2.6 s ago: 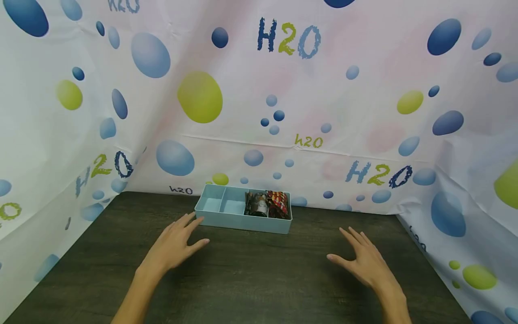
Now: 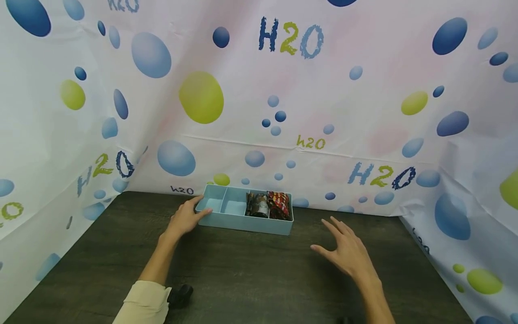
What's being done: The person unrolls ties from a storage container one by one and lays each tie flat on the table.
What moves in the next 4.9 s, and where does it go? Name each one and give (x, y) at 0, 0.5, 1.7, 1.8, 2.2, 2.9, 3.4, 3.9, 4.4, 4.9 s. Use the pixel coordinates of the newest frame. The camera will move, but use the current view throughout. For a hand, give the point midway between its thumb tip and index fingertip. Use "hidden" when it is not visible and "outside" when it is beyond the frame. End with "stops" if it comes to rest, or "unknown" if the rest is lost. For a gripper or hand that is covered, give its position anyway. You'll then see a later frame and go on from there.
right hand: (318, 233) (309, 223) (295, 215) (293, 213) (284, 204) (278, 201) (277, 204) (276, 208) (276, 206) (276, 203)

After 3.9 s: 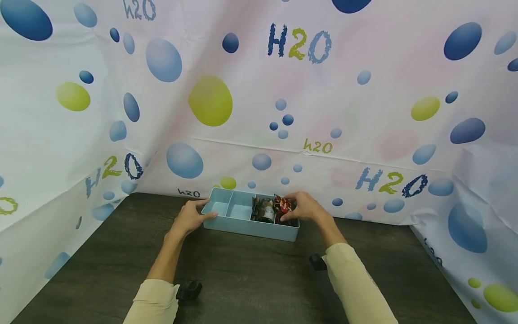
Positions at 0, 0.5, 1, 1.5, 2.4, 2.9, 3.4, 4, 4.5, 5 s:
red multicolored patterned tie: (284, 208) (284, 207) (285, 205) (288, 203) (294, 204) (302, 208) (303, 218) (304, 227) (300, 237) (291, 245)
right hand: (281, 209) (281, 208) (281, 205) (283, 204) (295, 197) (301, 201) (303, 210) (304, 219) (298, 229) (288, 236)

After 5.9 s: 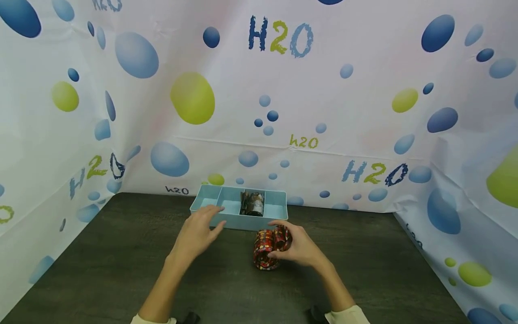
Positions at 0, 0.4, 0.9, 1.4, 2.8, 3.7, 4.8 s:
red multicolored patterned tie: (271, 246) (270, 246) (269, 245) (270, 247) (272, 253) (276, 255) (276, 256)
left hand: (223, 216) (255, 241) (262, 245) (265, 250) (250, 255) stops
right hand: (267, 239) (265, 240) (265, 241) (267, 244) (287, 244) (305, 260) (304, 260)

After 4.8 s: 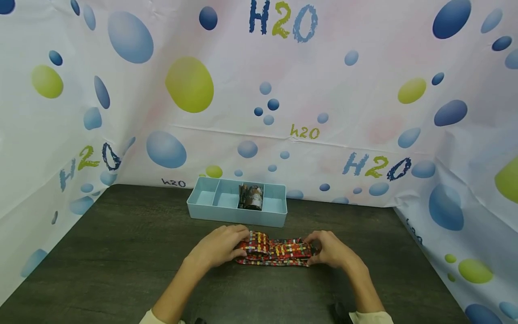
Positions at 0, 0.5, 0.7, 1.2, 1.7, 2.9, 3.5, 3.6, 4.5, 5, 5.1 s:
red multicolored patterned tie: (275, 251) (276, 251) (276, 251) (276, 252) (269, 252) (260, 252) (260, 252) (260, 252) (251, 252) (243, 252) (243, 252)
left hand: (246, 251) (250, 248) (256, 243) (254, 239) (236, 236) (219, 244) (220, 244) (219, 242) (199, 239) (185, 243) (184, 244)

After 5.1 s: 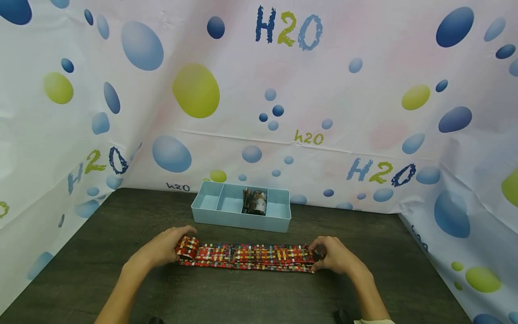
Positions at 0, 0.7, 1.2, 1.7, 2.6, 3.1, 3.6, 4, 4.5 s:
red multicolored patterned tie: (247, 257) (247, 257) (247, 257) (247, 257) (233, 257) (233, 257) (232, 256) (241, 255) (256, 254)
left hand: (188, 248) (190, 249) (191, 247) (190, 244) (153, 244) (157, 243) (155, 242) (164, 234) (181, 234)
right hand: (309, 262) (309, 262) (310, 263) (309, 262) (309, 262) (310, 262) (309, 259) (318, 252) (336, 253)

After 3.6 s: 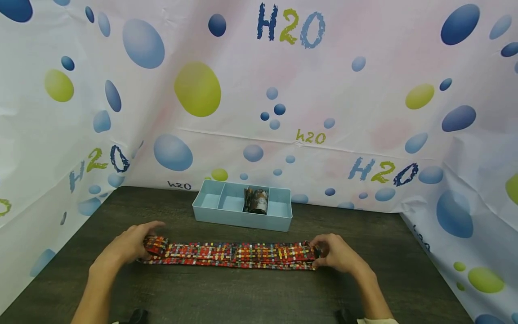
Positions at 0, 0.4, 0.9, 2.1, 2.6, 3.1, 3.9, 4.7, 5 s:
red multicolored patterned tie: (233, 255) (242, 254) (257, 253) (260, 253) (253, 252) (248, 253) (240, 253) (233, 252) (230, 252)
left hand: (157, 241) (165, 233) (182, 233) (189, 242) (171, 241) (163, 244) (149, 232) (131, 237) (127, 236)
right hand: (310, 259) (320, 252) (338, 252) (337, 261) stops

